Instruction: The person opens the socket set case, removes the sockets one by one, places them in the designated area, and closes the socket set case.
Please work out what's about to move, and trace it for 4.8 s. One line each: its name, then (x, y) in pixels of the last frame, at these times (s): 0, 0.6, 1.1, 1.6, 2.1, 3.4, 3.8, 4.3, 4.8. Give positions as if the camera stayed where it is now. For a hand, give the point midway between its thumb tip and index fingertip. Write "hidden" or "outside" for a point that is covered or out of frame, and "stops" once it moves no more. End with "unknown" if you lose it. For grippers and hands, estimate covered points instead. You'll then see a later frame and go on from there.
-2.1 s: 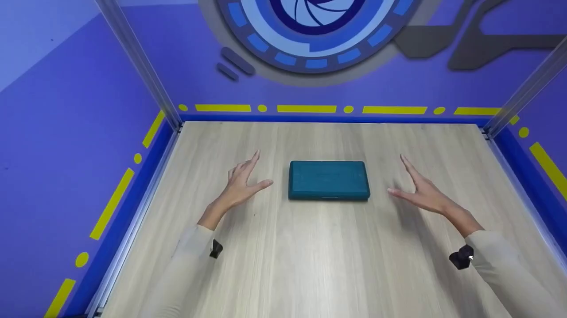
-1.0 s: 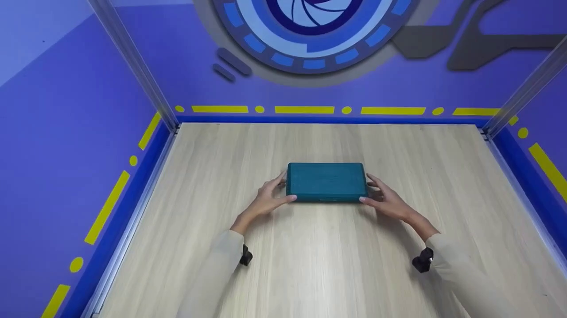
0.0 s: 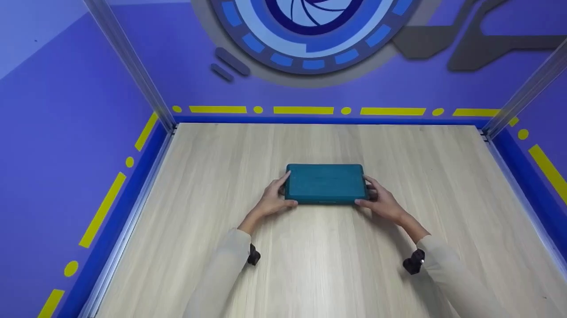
right hand: (362, 191) (362, 192) (364, 190) (366, 185) (367, 184) (334, 205) (332, 201) stops

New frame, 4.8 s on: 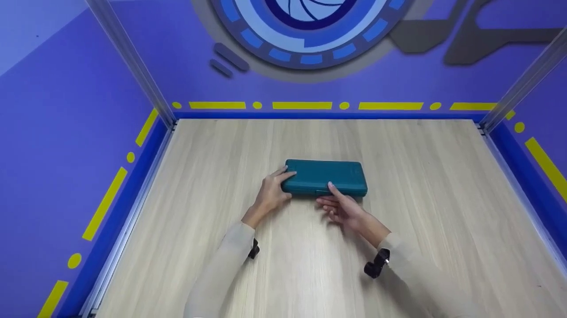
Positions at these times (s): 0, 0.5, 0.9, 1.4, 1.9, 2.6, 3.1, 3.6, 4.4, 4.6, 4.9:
right hand: (327, 194) (327, 194) (328, 193) (331, 189) (333, 192) (361, 195) (364, 193) stops

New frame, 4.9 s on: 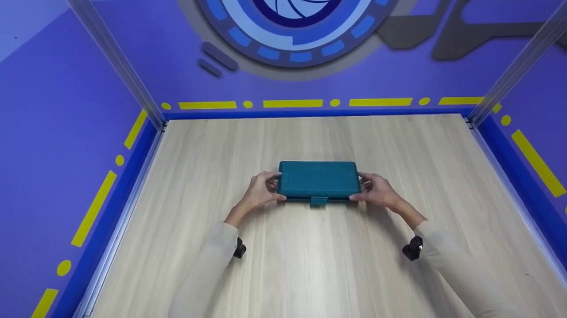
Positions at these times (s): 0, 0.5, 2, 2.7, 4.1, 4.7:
teal socket set case: (319, 182) (318, 182) (318, 178) (317, 173) (317, 168) (318, 174)
right hand: (357, 188) (357, 188) (359, 154) (359, 147) (347, 158) (343, 172)

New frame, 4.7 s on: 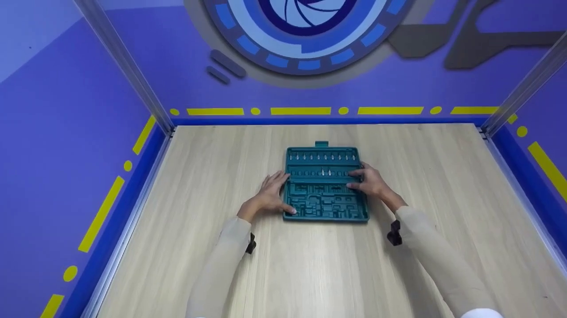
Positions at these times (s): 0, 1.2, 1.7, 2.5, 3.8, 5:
small metal bit socket: (330, 172) (330, 172) (330, 172) (330, 172) (330, 183) (350, 182)
right hand: (351, 182) (358, 194) (346, 184) (333, 184) (332, 182) (351, 181)

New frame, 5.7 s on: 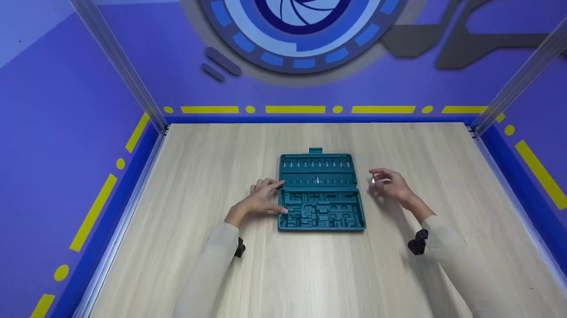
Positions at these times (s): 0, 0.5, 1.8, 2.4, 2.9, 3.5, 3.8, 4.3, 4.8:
small metal bit socket: (373, 179) (375, 187) stops
right hand: (374, 182) (376, 191) (376, 185) (345, 177) (329, 179) (321, 180) stops

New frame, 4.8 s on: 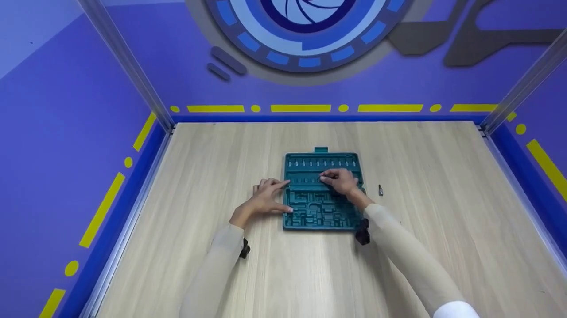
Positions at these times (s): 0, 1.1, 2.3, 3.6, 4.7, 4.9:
small metal bit socket: (322, 178) (332, 179) (359, 182) (391, 191) stops
right hand: (324, 180) (334, 173) (359, 183) (389, 194) stops

